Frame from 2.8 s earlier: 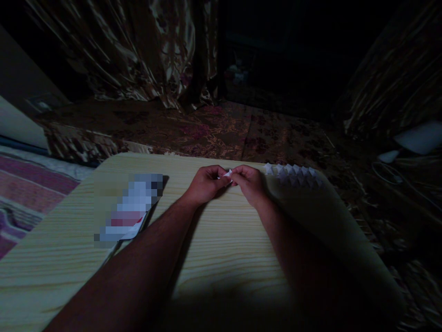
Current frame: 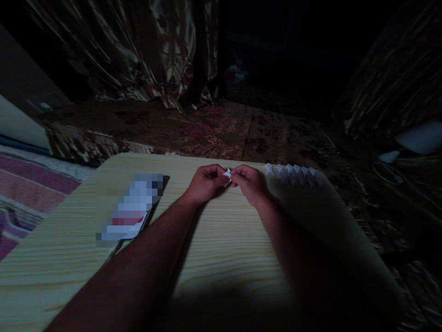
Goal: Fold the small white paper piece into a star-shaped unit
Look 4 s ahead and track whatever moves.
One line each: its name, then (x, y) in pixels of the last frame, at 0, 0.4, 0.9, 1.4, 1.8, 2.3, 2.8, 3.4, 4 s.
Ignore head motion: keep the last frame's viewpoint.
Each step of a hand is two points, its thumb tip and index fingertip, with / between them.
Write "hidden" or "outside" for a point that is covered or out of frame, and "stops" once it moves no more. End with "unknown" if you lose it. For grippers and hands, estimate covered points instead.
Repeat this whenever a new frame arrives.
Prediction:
left hand: (231, 179)/(227, 178) (230, 178)/(226, 179) (228, 176)/(225, 177) (226, 174)/(223, 175) (228, 175)/(224, 176) (229, 176)/(225, 177) (227, 177)/(225, 175) (226, 172)/(226, 175) (228, 173)/(226, 166)

